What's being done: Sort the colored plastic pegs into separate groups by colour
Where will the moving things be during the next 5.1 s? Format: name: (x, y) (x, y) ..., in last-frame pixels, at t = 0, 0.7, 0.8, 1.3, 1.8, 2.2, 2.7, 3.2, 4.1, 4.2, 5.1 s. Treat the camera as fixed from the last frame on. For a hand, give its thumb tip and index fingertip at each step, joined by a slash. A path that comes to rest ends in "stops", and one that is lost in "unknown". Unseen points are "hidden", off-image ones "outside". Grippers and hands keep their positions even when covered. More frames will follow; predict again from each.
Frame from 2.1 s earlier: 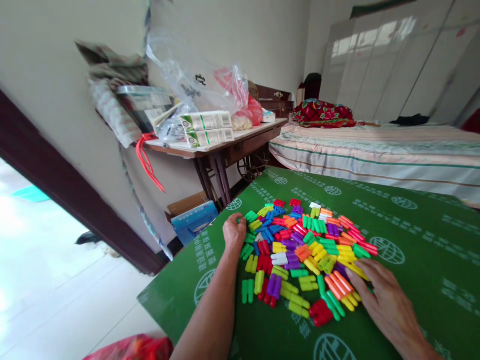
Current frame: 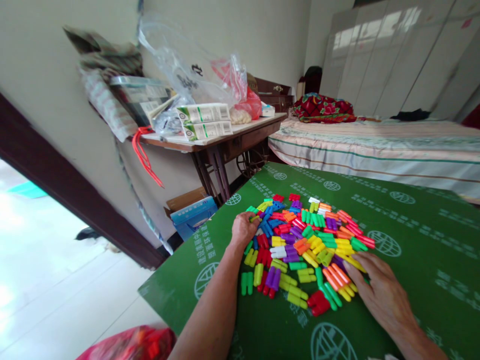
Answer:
left hand: (258, 218)/(258, 221) (257, 218)/(258, 221) (257, 218)/(258, 220) (257, 218)/(258, 220) (258, 218)/(258, 219) (257, 217)/(258, 219) (246, 214)/(247, 211) (253, 215)/(254, 212) (249, 213)/(248, 213) (247, 213)/(246, 212) (263, 218)/(266, 219)
right hand: (347, 268)/(349, 259) (347, 269)/(349, 258) (347, 269)/(349, 258) (347, 268)/(350, 258) (347, 268)/(349, 258) (346, 268)/(350, 258) (347, 269)/(349, 258) (348, 269)/(349, 259) (347, 270)/(350, 260) (348, 271)/(350, 259) (355, 275)/(357, 264)

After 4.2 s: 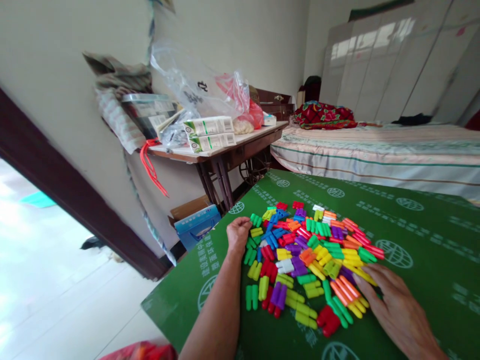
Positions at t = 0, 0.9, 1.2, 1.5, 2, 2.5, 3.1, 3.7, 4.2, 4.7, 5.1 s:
left hand: (252, 221)/(250, 221) (268, 227)/(271, 228) (259, 219)/(263, 219) (278, 220)/(274, 212) (277, 228)/(277, 228) (269, 216)/(270, 210) (279, 211)/(283, 208) (277, 213)/(274, 209) (271, 213)/(268, 208) (281, 219)/(279, 215) (290, 229)/(290, 227)
right hand: (358, 284)/(360, 271) (366, 288)/(368, 276) (366, 287)/(367, 276) (364, 285)/(365, 275) (362, 282)/(362, 273) (364, 281)/(364, 272) (363, 280)/(363, 273) (363, 279)/(362, 271) (362, 278)/(363, 271) (364, 276)/(363, 269) (365, 274)/(364, 267)

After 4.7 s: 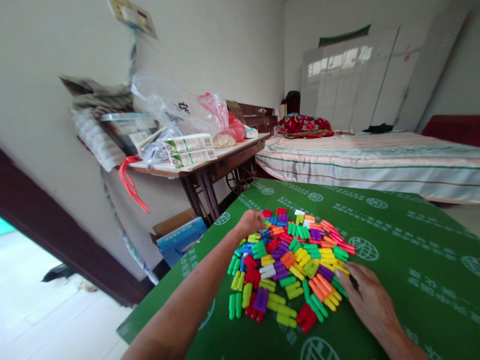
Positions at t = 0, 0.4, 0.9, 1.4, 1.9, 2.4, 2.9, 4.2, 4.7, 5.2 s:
left hand: (265, 228)/(263, 223) (273, 236)/(274, 234) (261, 228)/(261, 230) (233, 237)/(235, 239) (242, 241)/(242, 243) (240, 241)/(239, 244) (233, 236)/(235, 241) stops
right hand: (338, 275)/(339, 268) (339, 272)/(340, 266) (339, 272)/(340, 266) (340, 272)/(340, 268) (341, 275)/(341, 270) (342, 276)/(344, 273) (346, 277)/(348, 272) stops

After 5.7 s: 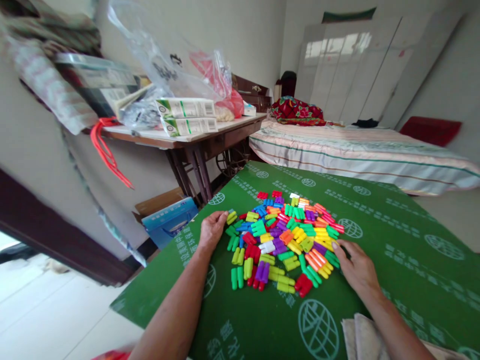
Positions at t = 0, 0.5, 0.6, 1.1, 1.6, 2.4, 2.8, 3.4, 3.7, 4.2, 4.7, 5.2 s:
yellow peg block: (327, 243) (327, 243) (327, 243) (327, 243) (327, 243) (327, 243) (327, 243) (327, 243) (334, 241) (339, 242) (379, 251) (448, 271)
left hand: (228, 213)/(230, 217) (230, 213)/(229, 216) (230, 213)/(230, 216) (234, 215)/(231, 216) (237, 216)/(232, 215) (237, 217)/(233, 216) (236, 217)/(233, 217) (236, 217)/(233, 216) (235, 216)/(232, 216) stops
right hand: (334, 245)/(333, 243) (334, 244)/(333, 243) (334, 244)/(332, 243) (334, 243)/(331, 242) (338, 240)/(332, 238) (342, 239)/(335, 236) (340, 240)/(333, 236) (335, 244)/(331, 237) (338, 245)/(333, 239) (341, 250)/(335, 240) (388, 261)/(379, 248) (461, 282)/(449, 269)

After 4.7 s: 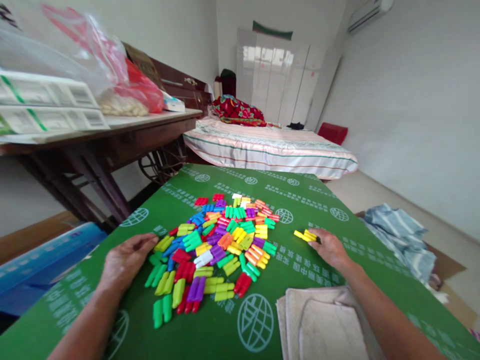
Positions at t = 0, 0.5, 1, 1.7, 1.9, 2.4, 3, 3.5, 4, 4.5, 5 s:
yellow peg block: (305, 236) (344, 237) (348, 236) (353, 239) (357, 241) (361, 246) (367, 252) stops
yellow peg block: (261, 231) (261, 231) (261, 231) (261, 231) (261, 231) (261, 231) (261, 231) (261, 231) (265, 235) (311, 234) (350, 241)
right hand: (312, 242)/(306, 233) (351, 242)/(346, 235) (352, 241)/(345, 231) (361, 243)/(349, 240) (364, 245)/(352, 243) unknown

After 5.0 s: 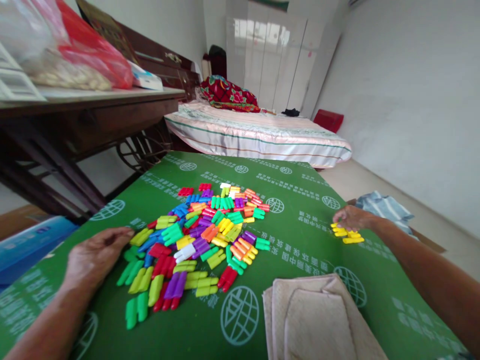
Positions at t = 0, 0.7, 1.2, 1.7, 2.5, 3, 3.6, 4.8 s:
yellow peg block: (250, 255) (250, 255) (250, 255) (250, 255) (248, 262) (251, 262) (258, 259) (297, 233)
right hand: (336, 227)/(335, 226) (333, 230)/(336, 231) (331, 230)/(336, 232) (293, 226)/(292, 226) (246, 264)/(245, 258) (249, 273)/(247, 259) (267, 263)/(262, 257) (306, 242)/(296, 233)

